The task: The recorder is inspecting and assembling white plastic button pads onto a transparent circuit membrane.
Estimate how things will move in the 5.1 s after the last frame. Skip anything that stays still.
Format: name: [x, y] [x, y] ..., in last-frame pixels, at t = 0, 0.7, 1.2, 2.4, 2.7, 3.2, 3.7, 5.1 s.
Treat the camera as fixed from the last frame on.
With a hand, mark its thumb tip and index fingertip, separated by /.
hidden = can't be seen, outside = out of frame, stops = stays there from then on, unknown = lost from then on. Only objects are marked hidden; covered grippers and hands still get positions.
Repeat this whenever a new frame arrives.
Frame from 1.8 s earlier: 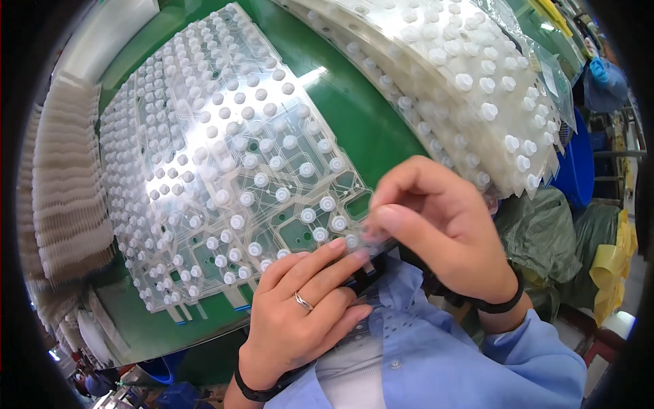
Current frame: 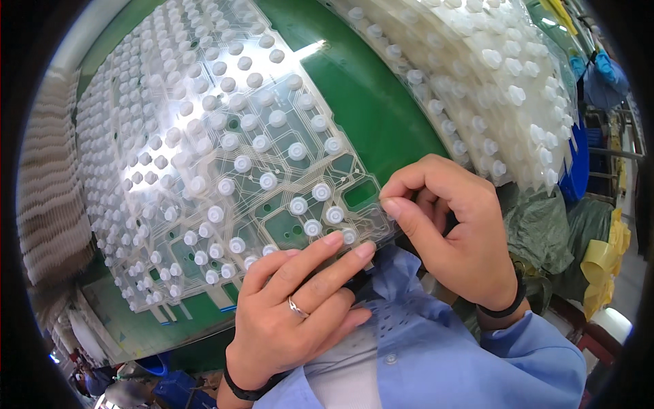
clear keyboard membrane with white buttons: [243, 118] [234, 117] [234, 117] [247, 105] [249, 108] [252, 109] [253, 109] outside
clear keyboard membrane with white buttons: [163, 153] [163, 153] [163, 153] [163, 153] [163, 153] [163, 153] [163, 153] [182, 130]
clear sticker backing sheet: [376, 322] [364, 315] [347, 323] [351, 304] [348, 305] [349, 304] [349, 305] [324, 327]
left hand: [362, 311]/[334, 306] [353, 320]/[321, 316] [324, 311]/[302, 319] [330, 310]/[304, 312] [330, 311]/[304, 315] [332, 312]/[304, 315] [334, 313]/[304, 316] [304, 314]/[284, 315]
right hand: [394, 204]/[392, 200] [409, 265]/[409, 218] [391, 312]/[381, 299] [387, 185]/[383, 178] [385, 186]/[382, 181] [389, 178]/[387, 174] unknown

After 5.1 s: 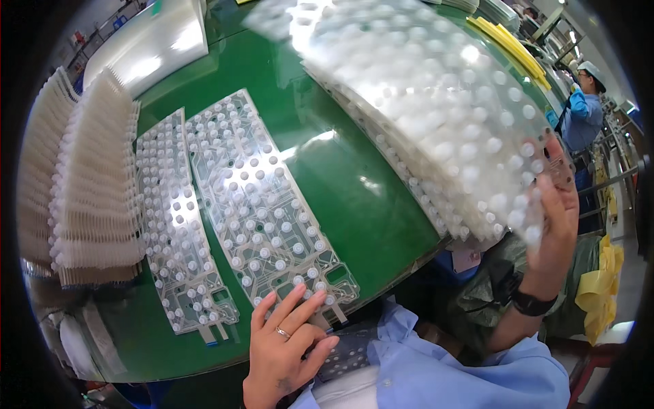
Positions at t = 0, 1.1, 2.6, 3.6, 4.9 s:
clear keyboard membrane with white buttons: [419, 97] [436, 149] stops
clear keyboard membrane with white buttons: [255, 199] [266, 216] [273, 221] [268, 221] [272, 212]
clear sticker backing sheet: [347, 350] [354, 342] [358, 339] [350, 346] [353, 340]
left hand: [333, 340]/[317, 341] [349, 349]/[321, 343] [351, 340]/[325, 339] [344, 353]/[332, 345] [337, 355]/[306, 354]
right hand: [543, 173]/[539, 132] [384, 296]/[385, 286] [361, 275]/[357, 268] [365, 342]/[360, 329] [357, 250]/[355, 247]

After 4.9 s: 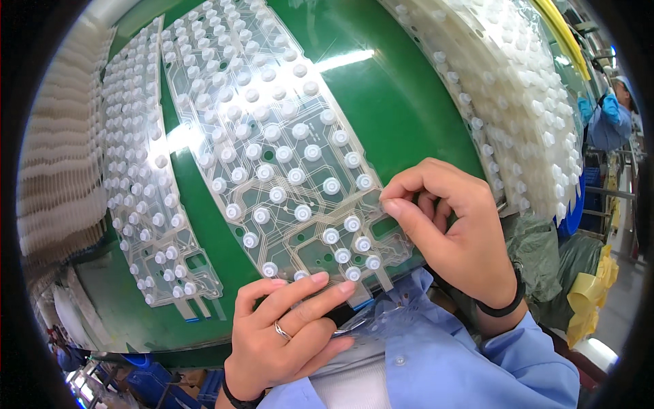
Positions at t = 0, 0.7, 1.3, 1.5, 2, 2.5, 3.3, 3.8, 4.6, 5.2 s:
clear keyboard membrane with white buttons: [274, 138] [275, 138] [280, 121] [346, 95] [379, 89] stops
clear keyboard membrane with white buttons: [138, 164] [138, 164] [144, 174] [202, 168] [204, 178] [204, 178] [218, 177] [226, 170] [227, 173] [221, 173]
clear sticker backing sheet: [373, 322] [374, 320] [268, 330] [345, 332] [335, 335] [323, 348] [342, 337] [336, 331] [333, 332] [332, 336]
left hand: [351, 341]/[312, 337] [352, 341]/[315, 339] [223, 345]/[209, 337] [313, 348]/[291, 342] [319, 339]/[303, 332] [305, 355]/[283, 354] [325, 365]/[291, 363] [318, 347]/[290, 342] stops
right hand: [397, 204]/[395, 200] [395, 207]/[397, 200] [382, 288]/[347, 244] [426, 267]/[415, 216] [365, 329]/[363, 319] [371, 337]/[363, 327] [396, 251]/[392, 243] [348, 238]/[349, 233] [350, 239]/[349, 231] [358, 243]/[357, 206]

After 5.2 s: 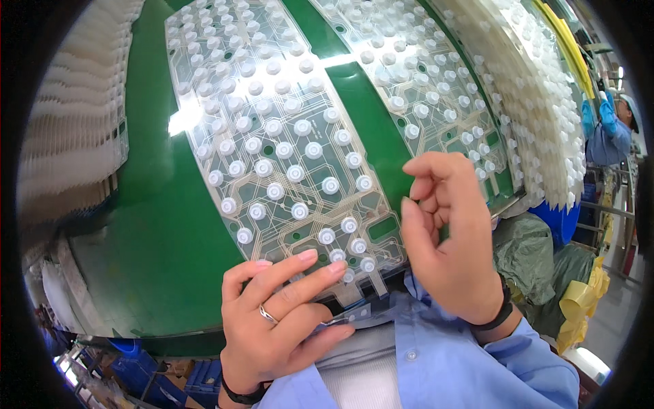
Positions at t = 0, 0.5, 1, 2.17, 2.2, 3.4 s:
clear keyboard membrane with white buttons: [269, 131] [271, 135] [271, 135] [278, 143] stops
clear sticker backing sheet: [363, 315] [364, 332] [380, 329] [380, 309] stops
left hand: [348, 330]/[313, 323] [350, 342]/[303, 337] [369, 341]/[338, 343] [369, 328]/[337, 328] unknown
right hand: [400, 216]/[407, 177] [402, 328]/[403, 298] [440, 275]/[435, 267] [406, 240]/[399, 235] [406, 240]/[399, 235] [400, 248]/[394, 228]

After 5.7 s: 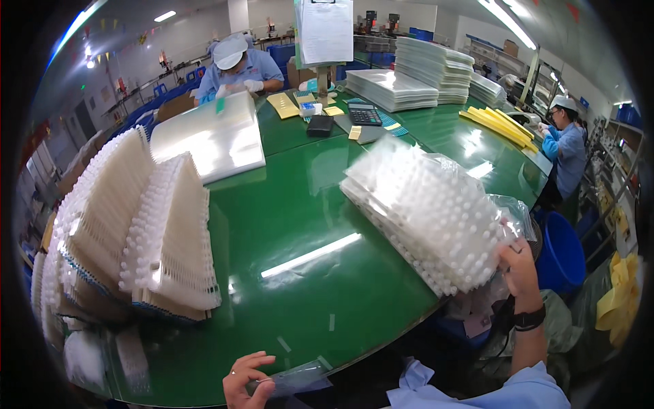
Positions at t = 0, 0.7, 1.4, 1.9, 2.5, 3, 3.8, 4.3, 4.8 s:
clear keyboard membrane with white buttons: [427, 210] [434, 241] stops
clear keyboard membrane with white buttons: hidden [172, 220] [229, 221] [245, 290] [239, 283] stops
clear keyboard membrane with white buttons: hidden hidden hidden [293, 202] [303, 280] [287, 283] stops
clear keyboard membrane with white buttons: hidden hidden hidden [298, 209] [365, 237] [339, 275] stops
clear sticker backing sheet: [294, 380] [302, 377] [299, 389] [320, 385] [355, 391] [340, 390] [383, 367] [377, 370] [375, 372]
left hand: [274, 383]/[269, 383] [287, 377]/[279, 374] [287, 388]/[279, 384] [309, 386]/[297, 383] [343, 395]/[328, 389] [328, 398]/[314, 392] [379, 383]/[359, 378] [371, 378]/[354, 373] [371, 381]/[352, 377]
right hand: [497, 251]/[501, 224] [124, 283]/[127, 257] [249, 306]/[224, 294] [354, 268]/[337, 261] [419, 294]/[400, 279] [364, 360]/[351, 339] [405, 358]/[405, 347] [399, 312]/[399, 310] [398, 314]/[397, 312]

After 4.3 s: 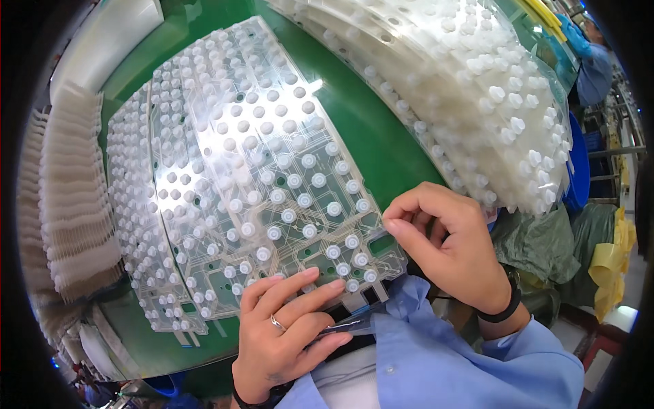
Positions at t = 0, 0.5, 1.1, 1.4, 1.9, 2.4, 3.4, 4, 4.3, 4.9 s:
clear keyboard membrane with white buttons: [278, 153] [276, 153] [274, 154] [275, 150] [276, 168] [276, 168] [273, 163] [276, 164] [276, 165] [273, 158]
clear sticker backing sheet: [356, 322] [353, 323] [352, 325] [352, 326] [358, 348] [379, 338] [379, 318] [377, 317] [377, 316] [375, 327]
left hand: [347, 337]/[320, 329] [348, 339]/[319, 333] [344, 337]/[319, 333] [344, 337]/[318, 330] [343, 349]/[326, 346] [368, 351]/[340, 351] [371, 329]/[344, 329] [372, 332]/[345, 329] [372, 331]/[345, 328] [363, 335]/[335, 336]
right hand: [396, 225]/[396, 222] [392, 226]/[391, 223] [392, 227]/[391, 223] [398, 225]/[405, 195] [379, 346]/[372, 328] [395, 339]/[393, 300] [402, 245]/[398, 239] [401, 243]/[397, 238] [400, 243]/[395, 236] [409, 240]/[417, 227]

